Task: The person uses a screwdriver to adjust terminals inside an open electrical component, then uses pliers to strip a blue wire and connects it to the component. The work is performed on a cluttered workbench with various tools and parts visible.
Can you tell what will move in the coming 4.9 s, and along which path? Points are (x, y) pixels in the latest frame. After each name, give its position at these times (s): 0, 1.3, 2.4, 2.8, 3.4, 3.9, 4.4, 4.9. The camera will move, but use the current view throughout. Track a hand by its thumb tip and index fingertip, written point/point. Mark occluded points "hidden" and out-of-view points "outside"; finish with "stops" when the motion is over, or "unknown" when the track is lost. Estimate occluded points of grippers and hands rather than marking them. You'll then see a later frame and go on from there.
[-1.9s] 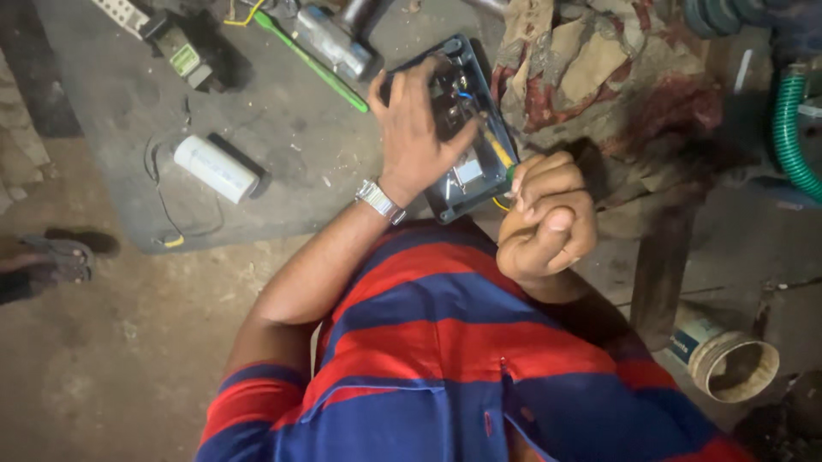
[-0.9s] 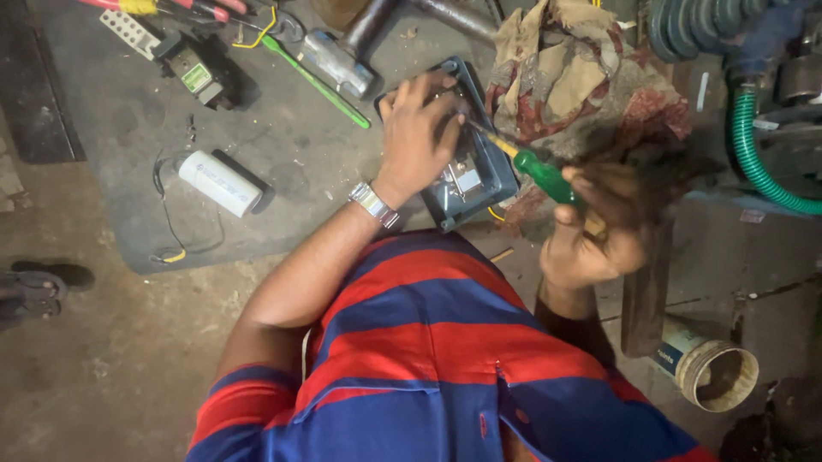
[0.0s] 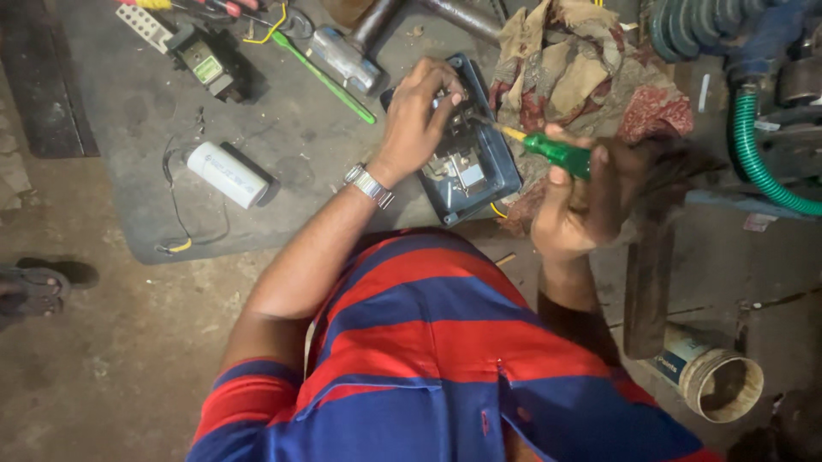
green-handled screwdriver: (534, 141) (528, 96) (529, 98) (523, 92) (511, 89) (511, 88) (496, 91) (504, 69)
left hand: (452, 97)/(452, 91) (456, 112)/(447, 79) (455, 113)/(446, 87) (456, 112)/(446, 88) (456, 112)/(447, 89) (455, 113)/(446, 86) (460, 117)/(461, 101) (460, 119)/(466, 103)
right hand: (562, 167)/(601, 148) (541, 103)/(599, 69) (558, 103)/(608, 58) (552, 104)/(598, 60) (534, 101)/(561, 64) (546, 99)/(567, 61) (525, 86)/(522, 53) (550, 62)/(553, 20)

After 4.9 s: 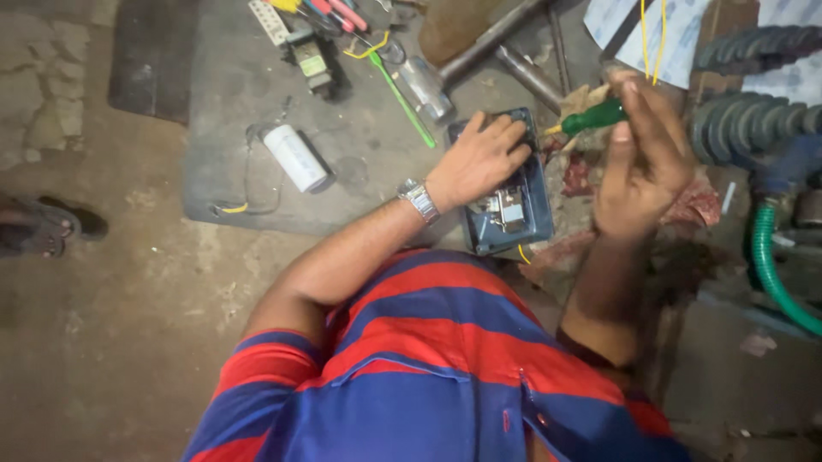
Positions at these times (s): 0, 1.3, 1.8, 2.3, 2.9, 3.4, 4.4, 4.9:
green-handled screwdriver: (575, 123) (584, 133) (560, 137) (571, 141) (573, 118) (574, 124) (578, 125) (585, 121)
right hand: (615, 126)/(627, 94) (609, 118)/(637, 98) (617, 117)/(589, 140) (629, 112)/(586, 129) (598, 98)/(616, 78) (605, 112)/(627, 89) (598, 126)/(616, 96) (605, 127)/(627, 91)

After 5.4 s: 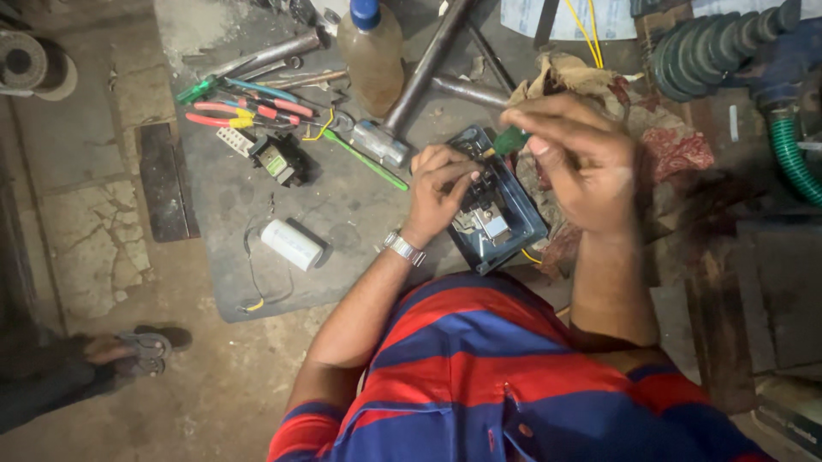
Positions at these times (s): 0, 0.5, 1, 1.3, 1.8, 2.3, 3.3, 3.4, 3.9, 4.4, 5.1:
green-handled screwdriver: (501, 145) (500, 146) (501, 142) (503, 138) (400, 180) (375, 187) stops
short blue wire: hidden hidden (454, 173) (444, 180) (341, 217) (254, 231) (230, 236) (234, 238) (361, 238) (452, 238) (497, 226)
pliers with red and black handles: (275, 109) (275, 109) (275, 109) (275, 109) (275, 109) (275, 109) (282, 60) (329, 98) (536, 116) (542, 154) (523, 187)
left hand: (474, 176)/(477, 169) (470, 178)/(477, 166) (470, 171)/(472, 164) (435, 181)/(436, 179) (337, 219)/(340, 209) (256, 236)/(253, 226) (235, 245)/(225, 230) (239, 247)/(224, 232) (355, 246)/(352, 235) (441, 241)/(442, 231) (487, 230)/(489, 221)
right hand: (529, 141)/(523, 117) (524, 143)/(515, 122) (524, 137)/(522, 113) (513, 135)/(522, 104) (399, 215)/(388, 202) (369, 210)/(347, 205) (295, 85)/(278, 51) (333, 132)/(304, 98) (557, 164)/(524, 137) (577, 178)/(536, 152) (555, 196)/(522, 186)

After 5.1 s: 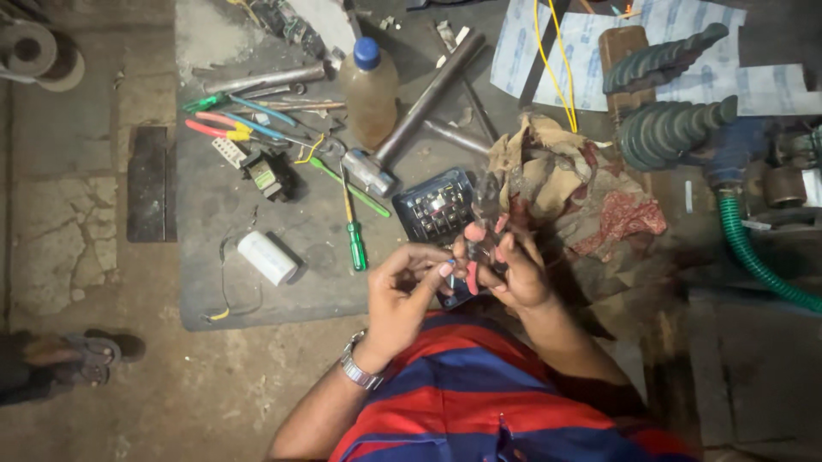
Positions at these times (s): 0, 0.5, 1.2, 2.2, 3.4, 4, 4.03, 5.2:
short blue wire: (453, 263) (452, 261) (438, 271) (413, 261) (448, 280) (452, 297) (452, 297) (436, 330)
pliers with red and black handles: (485, 231) (522, 246) (501, 235) (531, 242) (550, 250) (537, 290) (536, 293) (538, 353)
left hand: (444, 267)/(447, 258) (437, 268)/(441, 258) (434, 273)/(437, 257) (405, 268)/(402, 257) (439, 289)/(434, 277) (431, 301)/(437, 289) (432, 303)/(437, 290) (421, 342)/(424, 322)
right hand: (510, 242)/(482, 230) (481, 261)/(486, 252) (458, 260)/(467, 247) (499, 248)/(487, 227) (509, 255)/(526, 188) (543, 329)/(527, 278) (542, 331)/(524, 280) (570, 380)/(506, 375)

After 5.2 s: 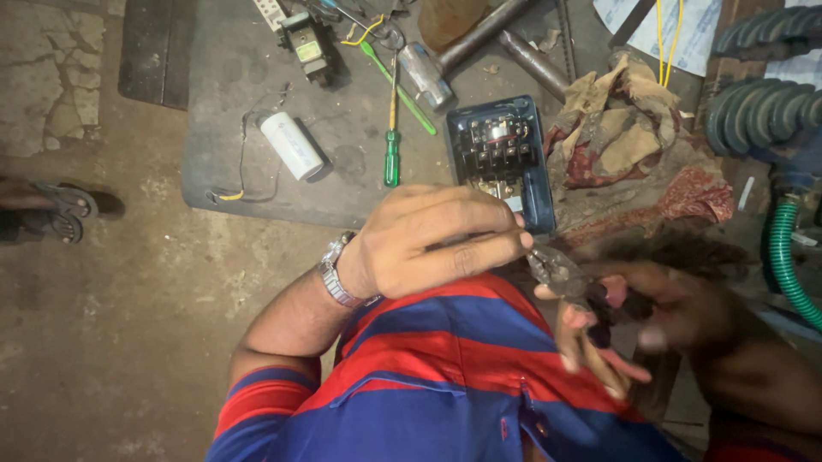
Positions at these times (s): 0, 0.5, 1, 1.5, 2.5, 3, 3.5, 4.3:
short blue wire: (528, 249) (524, 234) (519, 218) (524, 218) (499, 203) (517, 221) (526, 220) (532, 219)
pliers with red and black handles: (588, 303) (620, 257) (643, 216) (640, 222) (627, 234) (629, 222) (640, 219) (644, 223)
left hand: (501, 259)/(520, 237) (469, 206)/(470, 187) (507, 220)/(501, 204) (513, 223)/(510, 204) (483, 205)/(488, 190) (501, 210)/(514, 202) (510, 210)/(524, 203) (515, 213)/(526, 207)
right hand: (643, 335)/(559, 316) (623, 260)/(601, 209) (678, 214)/(663, 177) (665, 208)/(676, 175) (631, 253)/(606, 225) (629, 220)/(636, 171) (661, 210)/(659, 169) (634, 206)/(655, 162)

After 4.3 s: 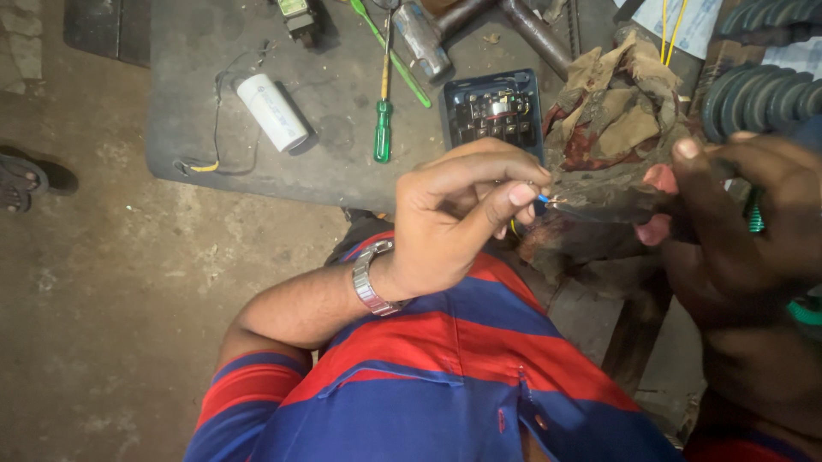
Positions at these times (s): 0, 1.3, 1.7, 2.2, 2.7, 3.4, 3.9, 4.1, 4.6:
short blue wire: (543, 199) (519, 196) (515, 193) (521, 200) (511, 176) (530, 179) (513, 156) (529, 166) (539, 173)
pliers with red and black handles: (652, 205) (596, 209) (568, 231) (563, 257) (630, 191) (635, 186) (669, 184) (689, 173) (656, 178)
left hand: (526, 192)/(536, 185) (509, 182)/(521, 173) (505, 184)/(515, 175) (506, 189)/(512, 184) (487, 173)/(492, 163) (505, 180)/(513, 169) (486, 154)/(494, 144) (503, 167)/(511, 154) (514, 175)/(520, 163)
right hand: (641, 188)/(673, 141) (577, 218)/(609, 178) (567, 268)/(578, 208) (571, 294)/(534, 271) (627, 176)/(636, 149) (625, 181)/(657, 138) (673, 184)/(675, 156) (683, 170)/(725, 136) (665, 167)/(704, 129)

